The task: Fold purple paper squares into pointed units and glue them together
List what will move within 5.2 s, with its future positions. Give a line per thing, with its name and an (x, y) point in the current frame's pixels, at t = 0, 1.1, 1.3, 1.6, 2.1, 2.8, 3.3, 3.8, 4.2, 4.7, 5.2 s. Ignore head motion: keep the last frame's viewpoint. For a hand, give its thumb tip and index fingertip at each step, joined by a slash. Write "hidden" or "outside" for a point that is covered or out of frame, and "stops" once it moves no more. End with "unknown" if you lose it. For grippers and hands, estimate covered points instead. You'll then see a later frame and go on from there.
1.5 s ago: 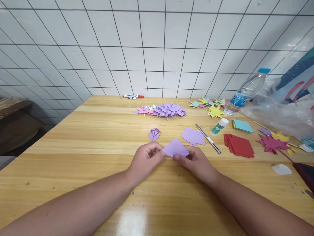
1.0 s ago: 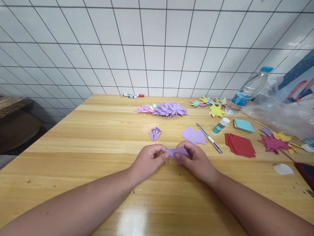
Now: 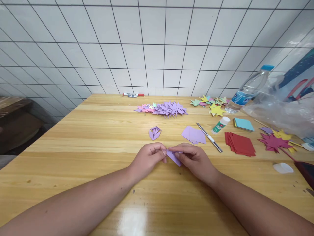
purple origami paper: (174, 157) (178, 156) (179, 154) (179, 154) (178, 152) (179, 149) (179, 151) (178, 155) stops
left hand: (169, 151)/(167, 158) (169, 153)/(167, 160) (169, 153)/(167, 162) (170, 153)/(168, 160) (169, 153)/(167, 159) (171, 154)/(170, 160) (170, 152)/(169, 160) (172, 153)/(169, 157) (169, 148)/(169, 153) (169, 146)/(171, 153) (170, 152)/(167, 156)
right hand: (176, 154)/(167, 150) (174, 153)/(172, 154) (175, 152)/(174, 154) (176, 150)/(175, 153) (180, 145)/(177, 143) (179, 146)/(178, 144) (176, 149)/(176, 144) (174, 152)/(173, 146) (176, 150)/(174, 144) (177, 149)/(174, 144) (178, 148)/(176, 143)

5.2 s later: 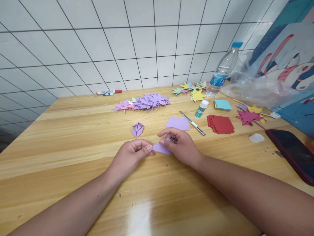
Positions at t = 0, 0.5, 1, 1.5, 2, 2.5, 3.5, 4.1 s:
purple origami paper: (162, 147) (162, 146) (163, 148) (160, 151) (162, 144) (161, 140) (157, 154) (156, 154)
right hand: (162, 141)/(159, 136) (162, 140)/(160, 135) (161, 144)/(157, 138) (158, 145)/(159, 152) (159, 145)/(159, 143) (162, 137)/(162, 137) (159, 148)/(158, 146) (158, 147)/(158, 145)

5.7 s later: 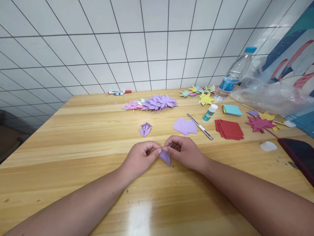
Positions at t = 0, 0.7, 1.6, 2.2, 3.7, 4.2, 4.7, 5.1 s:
purple origami paper: (165, 156) (165, 153) (161, 144) (161, 147) (164, 151) (164, 149) (164, 145) (161, 143)
left hand: (162, 150)/(163, 154) (159, 146)/(158, 151) (160, 149)/(160, 137) (160, 146)/(162, 143) (161, 152)/(160, 149) (163, 156)/(165, 150) (163, 150)/(163, 150) (159, 144)/(159, 146)
right hand: (165, 149)/(166, 150) (167, 144)/(167, 148) (167, 149)/(163, 137) (169, 151)/(164, 139) (166, 147)/(163, 147) (167, 147)/(168, 151) stops

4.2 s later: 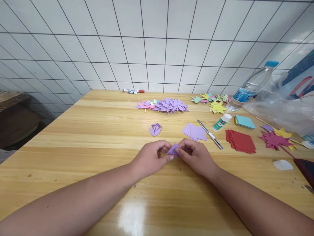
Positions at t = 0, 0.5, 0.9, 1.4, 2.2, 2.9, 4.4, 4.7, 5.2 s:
purple origami paper: (173, 150) (174, 147) (171, 144) (176, 155) (174, 155) stops
left hand: (172, 157)/(173, 152) (172, 151)/(172, 152) (169, 144)/(168, 147) (171, 151)/(172, 154) (172, 151)/(173, 153) (173, 151)/(173, 154) (171, 153)/(172, 158) stops
right hand: (176, 149)/(177, 153) (176, 151)/(178, 156) (176, 148)/(178, 155) (177, 150)/(174, 145) (178, 150)/(173, 153) (179, 149)/(173, 152) (176, 151)/(176, 156) stops

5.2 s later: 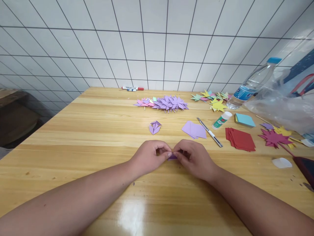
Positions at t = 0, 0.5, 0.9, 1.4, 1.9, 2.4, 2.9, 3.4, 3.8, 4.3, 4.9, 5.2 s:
purple origami paper: (173, 155) (170, 140) (176, 147) (176, 147) (173, 144) (173, 144) (173, 141) (175, 143) (175, 141) (175, 144) (175, 152) (175, 150)
left hand: (171, 153)/(172, 155) (167, 140)/(167, 143) (172, 147)/(171, 149) (172, 152)/(171, 151) (172, 148)/(168, 148) (172, 147)/(169, 151) (173, 148)/(170, 152) (173, 151)/(172, 155) (172, 149)/(170, 153) (173, 150)/(171, 153) (173, 152)/(173, 154) (171, 149)/(170, 150)
right hand: (178, 153)/(175, 155) (183, 145)/(187, 136) (174, 147)/(176, 150) (175, 148)/(174, 149) (178, 147)/(178, 137) (179, 153)/(169, 151) (177, 150)/(174, 150) (174, 148)/(179, 151) (173, 149)/(177, 140) (174, 149)/(179, 153) (174, 150)/(176, 153) (180, 154)/(175, 152)

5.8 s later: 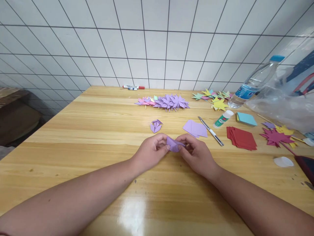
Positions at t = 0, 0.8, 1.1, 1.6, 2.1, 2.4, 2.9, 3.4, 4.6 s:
purple origami paper: (173, 144) (169, 139) (170, 139) (170, 140) stops
left hand: (171, 147)/(174, 145) (170, 141)/(170, 140) (171, 141)/(169, 138) (173, 143)/(167, 139) (172, 144)/(170, 141) (172, 144)/(169, 139) (173, 147)/(171, 143) stops
right hand: (180, 148)/(175, 145) (184, 146)/(170, 143) (180, 144)/(174, 144) (180, 146)/(173, 144) (179, 146)/(175, 146) (180, 145)/(179, 138) (177, 147)/(174, 145) (176, 147)/(176, 147) (177, 146)/(172, 143)

